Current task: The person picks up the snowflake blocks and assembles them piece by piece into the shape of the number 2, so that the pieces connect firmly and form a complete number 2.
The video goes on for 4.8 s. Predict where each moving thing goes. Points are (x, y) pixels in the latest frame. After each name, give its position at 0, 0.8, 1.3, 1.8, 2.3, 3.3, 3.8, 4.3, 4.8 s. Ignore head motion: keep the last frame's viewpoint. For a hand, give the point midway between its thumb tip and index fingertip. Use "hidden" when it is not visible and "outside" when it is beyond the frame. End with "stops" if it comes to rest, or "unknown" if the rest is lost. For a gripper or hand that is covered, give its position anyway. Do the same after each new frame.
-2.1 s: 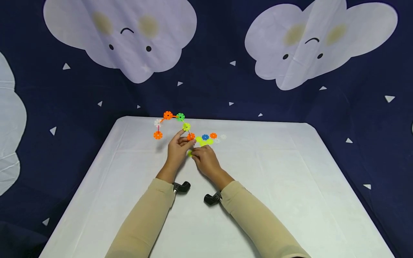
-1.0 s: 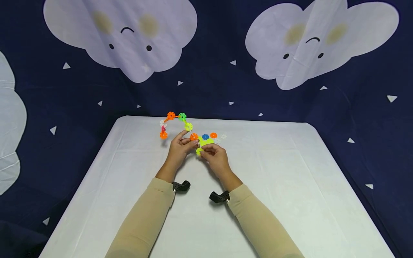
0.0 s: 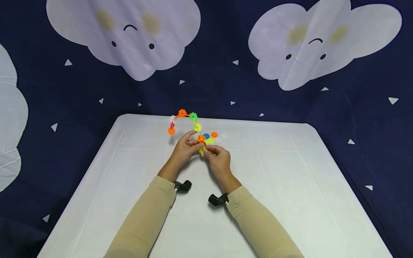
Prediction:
multicolored snowflake block chain: (197, 128) (204, 124) (202, 124) (205, 125) (207, 127) (209, 133) (211, 138) (212, 139) (214, 140)
white snowflake block: (217, 140) (217, 140) (217, 140) (217, 141) (217, 144) (212, 151) (212, 152) stops
left hand: (201, 137) (207, 142) (203, 141) (203, 140) (205, 143) (209, 149) stops
right hand: (205, 149) (207, 148) (211, 145) (217, 141) (216, 145) (215, 152) stops

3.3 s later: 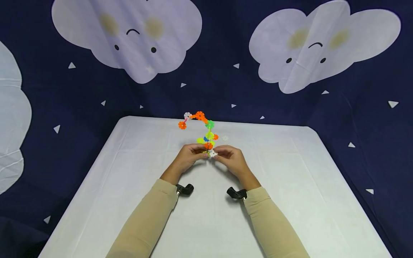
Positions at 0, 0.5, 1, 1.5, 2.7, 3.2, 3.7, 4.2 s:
multicolored snowflake block chain: (210, 135) (211, 140) (212, 141) (214, 142) (214, 140) (213, 134) stops
right hand: (216, 154) (215, 155) (214, 155) (214, 156) (214, 155) (226, 144) (225, 136) (224, 144)

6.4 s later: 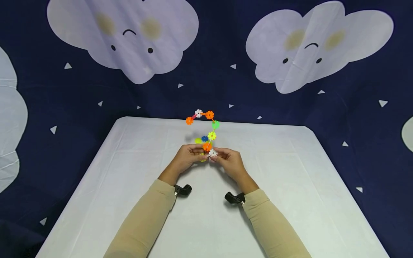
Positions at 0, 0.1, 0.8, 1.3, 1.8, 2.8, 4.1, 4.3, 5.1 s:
multicolored snowflake block chain: (212, 135) (212, 136) (210, 136) (205, 133) (197, 131) (198, 131) (206, 138) (206, 138) (209, 141)
yellow snowflake block: (203, 159) (203, 159) (198, 153) (192, 150) (187, 148) (188, 149) (191, 152) (191, 152) (194, 154)
white snowflake block: (212, 153) (213, 153) (210, 152) (204, 149) (199, 146) (199, 147) hidden hidden hidden
yellow snowflake block: hidden hidden hidden (209, 144) (209, 144) (214, 149) (210, 153) (210, 154) (210, 157)
left hand: (208, 152) (208, 152) (208, 150) (203, 145) (199, 144) (200, 147) (204, 152) (204, 153) (207, 155)
right hand: (214, 154) (214, 154) (210, 153) (211, 150) (211, 144) (212, 149) (212, 154) (211, 155) (211, 158)

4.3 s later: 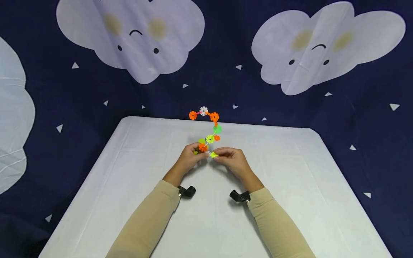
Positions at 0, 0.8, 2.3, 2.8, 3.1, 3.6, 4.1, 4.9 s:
multicolored snowflake block chain: (210, 139) (213, 142) (208, 138) (209, 138) (209, 139) (208, 138) (210, 140) (198, 131)
white snowflake block: hidden hidden (205, 153) (206, 154) (206, 154) (206, 153) (206, 155) (200, 146)
yellow snowflake block: (214, 155) (214, 158) (213, 154) (212, 155) (213, 156) (213, 155) (213, 157) (207, 147)
orange snowflake block: (217, 138) (217, 138) (216, 141) (220, 155) (220, 156) (219, 155) (218, 157) (212, 145)
left hand: (208, 153) (211, 156) (209, 153) (209, 153) (209, 154) (209, 154) (210, 155) (203, 146)
right hand: (215, 156) (215, 159) (218, 140) (222, 153) (221, 155) (220, 156) (219, 158) (218, 153)

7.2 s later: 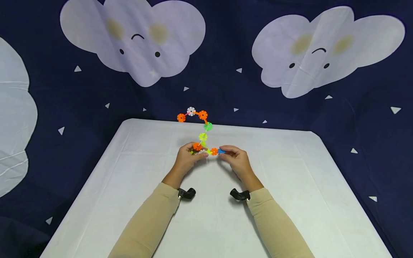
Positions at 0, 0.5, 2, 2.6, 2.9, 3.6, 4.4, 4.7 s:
yellow snowflake block: hidden hidden (208, 151) (230, 148) stops
right hand: (221, 152) (220, 156) (208, 152) (231, 146) (229, 147) stops

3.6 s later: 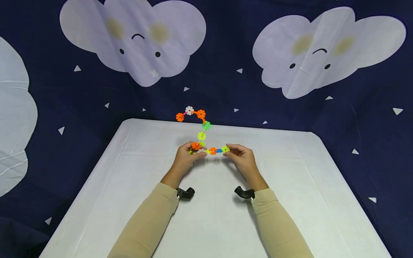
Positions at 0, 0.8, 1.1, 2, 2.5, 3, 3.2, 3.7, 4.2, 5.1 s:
multicolored snowflake block chain: (201, 136) (203, 137) (205, 138) (207, 140) (192, 131) (188, 129) (188, 130) (191, 130) (198, 134) (201, 136)
yellow snowflake block: (191, 153) (191, 153) (193, 153) (194, 154) (185, 149) (182, 148) (183, 148) (184, 149) (188, 151) (190, 152)
white snowflake block: (202, 150) (202, 151) (203, 151) (205, 153) (196, 145) (193, 144) (194, 144) (195, 144) (199, 148) (201, 151)
yellow snowflake block: (208, 152) (208, 152) (209, 153) (210, 154) (201, 145) (200, 144) (200, 144) (202, 144) (205, 149) (206, 151)
orange snowflake block: (213, 150) (213, 151) (214, 151) (216, 153) (207, 144) (204, 141) (204, 142) (206, 143) (210, 148) (212, 150)
blue snowflake block: (219, 150) (220, 151) (221, 150) (221, 152) (212, 142) (209, 139) (210, 140) (212, 141) (216, 147) (218, 150)
yellow snowflake block: (225, 149) (226, 149) (227, 148) (227, 150) (218, 140) (214, 137) (215, 137) (217, 139) (222, 146) (224, 150)
yellow snowflake block: (203, 144) (203, 144) hidden hidden hidden hidden hidden (219, 148) (230, 147) (230, 149)
left hand: (205, 151) (206, 151) (207, 151) (208, 152) (199, 145) (196, 143) (196, 143) (198, 145) (202, 149) (204, 151)
right hand: (227, 150) (227, 150) (228, 149) (227, 150) (222, 150) (203, 147) (201, 148) (220, 148) (231, 148) (232, 152)

